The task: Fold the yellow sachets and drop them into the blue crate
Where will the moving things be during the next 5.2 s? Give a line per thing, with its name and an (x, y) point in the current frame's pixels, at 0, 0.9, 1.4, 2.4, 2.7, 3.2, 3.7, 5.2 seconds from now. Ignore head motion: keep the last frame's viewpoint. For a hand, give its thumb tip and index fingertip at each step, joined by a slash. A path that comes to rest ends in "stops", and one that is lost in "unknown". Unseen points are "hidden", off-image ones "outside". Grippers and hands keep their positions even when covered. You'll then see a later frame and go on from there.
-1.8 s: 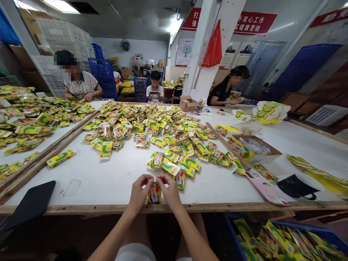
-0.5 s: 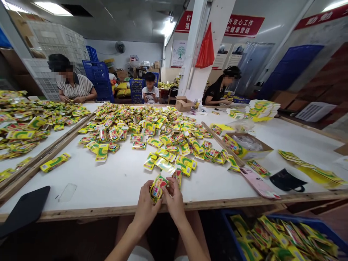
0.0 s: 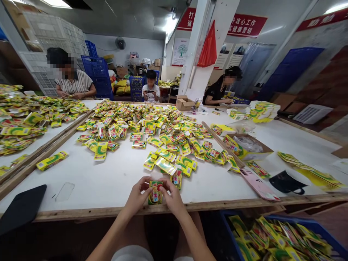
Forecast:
yellow sachet: (156, 192) (155, 193) (208, 195) hidden hidden hidden hidden hidden
yellow sachet: (166, 166) (166, 166) (166, 166) (155, 191) (154, 192) (152, 192) (165, 193) hidden
yellow sachet: (151, 161) (151, 161) (151, 161) (151, 161) (151, 161) (151, 161) (151, 161) (152, 196)
left hand: (154, 187)/(154, 179) (153, 182)/(154, 181) (157, 181)/(161, 171) (154, 184)/(155, 182) (152, 183)/(153, 177) (152, 181)/(153, 180) (151, 182)/(152, 177) (141, 197)/(151, 191)
right hand: (161, 185)/(159, 180) (159, 180)/(158, 180) (214, 195)/(212, 191) (162, 184)/(161, 179) (160, 179)/(158, 178) (156, 180)/(156, 180) (173, 188)/(171, 186) (160, 187)/(160, 180)

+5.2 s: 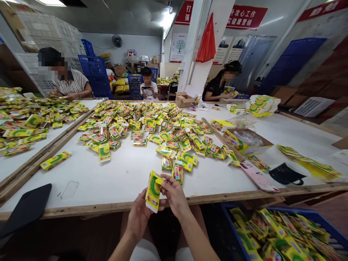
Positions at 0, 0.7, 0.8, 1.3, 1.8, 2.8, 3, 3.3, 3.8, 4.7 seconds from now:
yellow sachet: (154, 191) (154, 198) (154, 198) (154, 199) (155, 186) (152, 187) (152, 188) (152, 186) (169, 186) hidden
yellow sachet: (178, 172) (178, 172) (178, 172) (178, 172) (178, 172) (178, 172) (178, 172) (178, 172) (178, 172) (166, 183)
left hand: (143, 192)/(153, 187) (152, 189)/(151, 179) (152, 188)/(151, 179) (152, 187)/(157, 180) (149, 179)/(160, 190) (151, 180)/(150, 175) (151, 177)/(151, 177) (151, 173)/(151, 174) (150, 179)/(150, 173) (165, 182)/(163, 170)
right hand: (161, 182)/(162, 175) (159, 186)/(159, 178) (158, 187)/(158, 179) (160, 183)/(160, 179) (162, 189)/(157, 183) (156, 176)/(154, 173) (155, 177)/(153, 176) (155, 172)/(154, 174) (177, 179)/(176, 178) (173, 185)/(174, 175)

